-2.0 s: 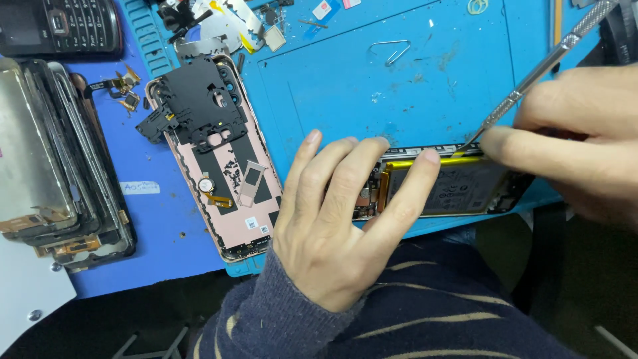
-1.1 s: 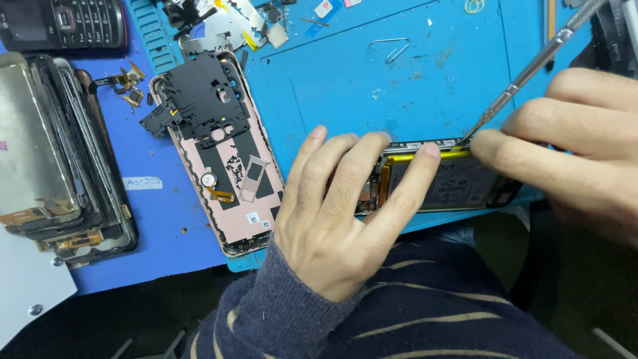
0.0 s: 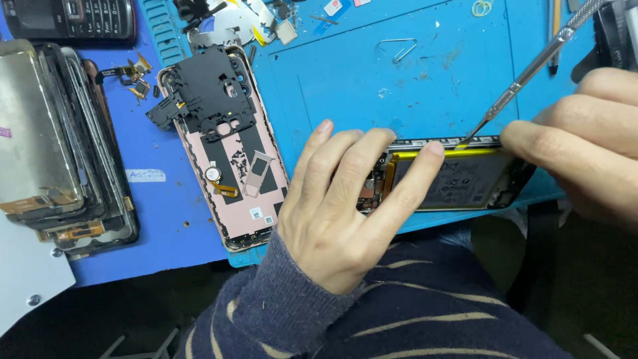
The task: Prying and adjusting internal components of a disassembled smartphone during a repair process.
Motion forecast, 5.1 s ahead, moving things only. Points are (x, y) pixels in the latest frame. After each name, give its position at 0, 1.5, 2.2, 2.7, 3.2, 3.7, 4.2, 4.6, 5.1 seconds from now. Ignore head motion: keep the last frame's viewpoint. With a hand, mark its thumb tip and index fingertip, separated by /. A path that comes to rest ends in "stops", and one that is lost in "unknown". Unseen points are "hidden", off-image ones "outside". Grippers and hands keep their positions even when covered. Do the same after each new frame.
opened smartphone with yellow-edged battery: (433, 177) (430, 181) (429, 181) (427, 185) (426, 183) (424, 184) (421, 186) (438, 179) (438, 179)
thin blue plastic pry tool: hidden hidden hidden hidden hidden hidden hidden (542, 105) (529, 129)
left hand: (390, 191)/(438, 147) (388, 195)/(437, 149) (388, 198)/(437, 151) (386, 197)/(435, 155) (385, 195)/(435, 152) (383, 198)/(431, 153) (378, 197)/(428, 153) (386, 194)/(439, 150) (388, 198)/(441, 152)
right hand: (540, 172)/(503, 133) (528, 166)/(494, 135) (546, 177)/(485, 128) (539, 184)/(482, 130) (578, 175)/(509, 135) (549, 162)/(480, 135) (566, 166)/(520, 128) (581, 122)/(551, 97) (571, 111)/(553, 102)

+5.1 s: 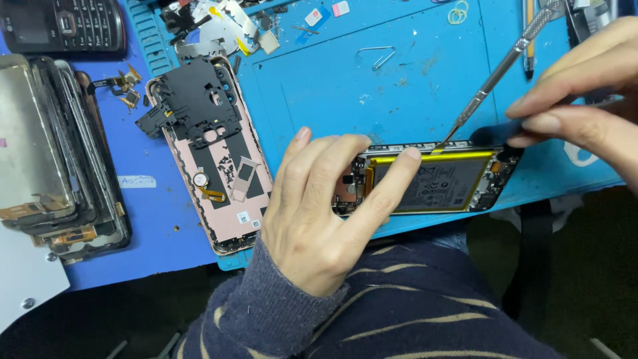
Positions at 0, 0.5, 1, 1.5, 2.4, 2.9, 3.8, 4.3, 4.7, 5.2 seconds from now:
opened smartphone with yellow-edged battery: (414, 179) (415, 181) (411, 181) (412, 182) (410, 181) (409, 181) (411, 184) (414, 180) (413, 167) (424, 173)
metal pry tool: (500, 71) (500, 71) (500, 71) (500, 71) (500, 71) (500, 71) (500, 71) (519, 79) (526, 89) (505, 85)
thin blue plastic pry tool: (508, 130) (484, 135) (465, 145) (459, 148) hidden hidden hidden (492, 141) (497, 147) (503, 154)
left hand: (368, 199)/(414, 153) (366, 196)/(415, 150) (366, 197)/(414, 150) (367, 197)/(415, 152) (367, 192)/(414, 150) (367, 193)/(414, 151) (367, 194)/(414, 154) (371, 192)/(417, 155) (378, 188)/(416, 153) (385, 197)/(411, 149)
right hand: (546, 111)/(529, 103) (515, 128)/(490, 124) (507, 141)/(487, 126) (491, 164)/(476, 138) (502, 158)/(461, 140) (503, 159)/(468, 141) (527, 167)/(490, 139) (524, 141)/(506, 124) unknown

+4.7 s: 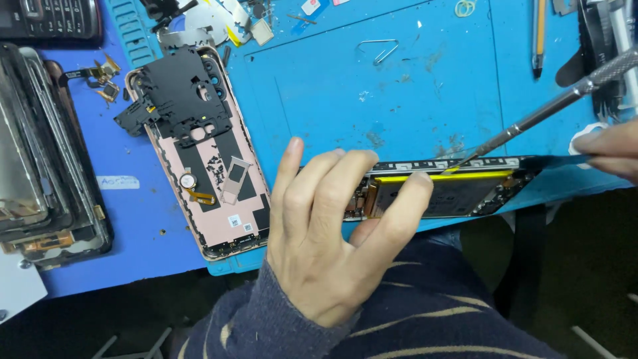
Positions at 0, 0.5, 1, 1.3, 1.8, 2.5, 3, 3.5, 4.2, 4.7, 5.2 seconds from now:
opened smartphone with yellow-edged battery: (424, 190) (434, 195) (414, 189) (413, 195) (419, 208) (411, 211) (410, 209) (408, 208) (419, 209) stops
metal pry tool: (548, 109) (529, 100) (477, 74) (487, 80) (537, 61) (537, 97) (534, 87) (561, 152) (560, 123) (560, 171) (544, 174)
thin blue plastic pry tool: (506, 157) (512, 166) (531, 115) (527, 109) stops
left hand: (384, 209)/(428, 178) (390, 216)/(422, 171) (388, 231)/(409, 149) (376, 229)/(409, 156) (395, 195)/(406, 167) (389, 186)/(394, 178) (390, 189)/(395, 177) (375, 199)/(409, 156) (389, 203)/(409, 170) (400, 209)/(414, 163) (404, 204)/(420, 165)

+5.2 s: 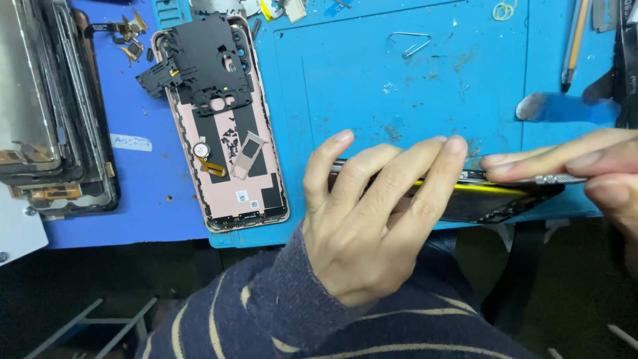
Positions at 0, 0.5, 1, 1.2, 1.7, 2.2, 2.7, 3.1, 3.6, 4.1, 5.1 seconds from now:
opened smartphone with yellow-edged battery: (447, 193) (447, 200) (440, 203) (429, 197) (423, 183) (426, 186) (426, 185) (429, 189) (437, 189) (440, 194) (437, 187)
metal pry tool: (563, 179) (551, 186) (549, 167) (544, 137) (517, 81) (509, 78) (539, 82) (561, 96) (595, 73) (614, 99) (635, 78)
left hand: (430, 185)/(454, 145) (428, 197)/(457, 169) (415, 196)/(429, 170) (419, 225)/(385, 139) (402, 228)/(402, 142) (403, 215)/(411, 147) (401, 211)/(410, 152) (401, 217)/(412, 155) (400, 223)/(417, 156) (403, 230)/(417, 156) (407, 223)/(419, 156)
right hand: (602, 171)/(557, 153) (522, 189)/(525, 186) (484, 185)/(512, 169) (505, 143)/(517, 129) (468, 101)/(485, 86) (458, 112)/(476, 102) (485, 109)/(504, 95) (504, 114)/(530, 99) (545, 102)/(564, 95) (569, 106)/(584, 110) (580, 100)/(575, 94)

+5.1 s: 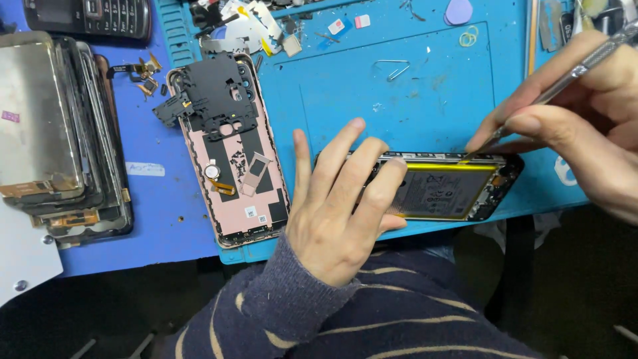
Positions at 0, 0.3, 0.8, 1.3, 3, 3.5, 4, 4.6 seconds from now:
metal pry tool: (558, 87) (561, 123) (574, 116) (573, 124) (526, 115) (543, 118) (555, 120) (553, 123)
right hand: (522, 106)/(518, 103) (547, 119)/(519, 126) (548, 118)/(514, 138) (537, 134)/(523, 134) (500, 125)/(508, 104) unknown

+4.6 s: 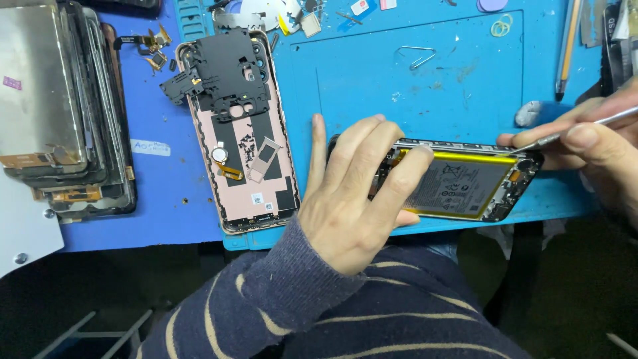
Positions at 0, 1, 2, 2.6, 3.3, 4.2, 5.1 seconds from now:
opened smartphone with yellow-edged battery: (437, 181) (443, 183) (445, 178) (448, 181) (447, 183) (447, 192) (438, 181)
metal pry tool: (593, 124) (583, 117) (616, 58) (619, 59) (612, 67) (605, 65) (593, 83)
left hand: (415, 220)/(429, 150) (415, 216)/(433, 151) (419, 221)/(434, 140) (416, 220)/(448, 139) (415, 223)/(448, 146) (418, 228)/(444, 155) (416, 218)/(437, 149)
right hand: (567, 126)/(535, 141) (545, 122)/(547, 107) (529, 105)/(547, 93) (527, 117)/(551, 101) (525, 120)/(544, 104) (507, 132)/(517, 121) (520, 116)/(547, 109)

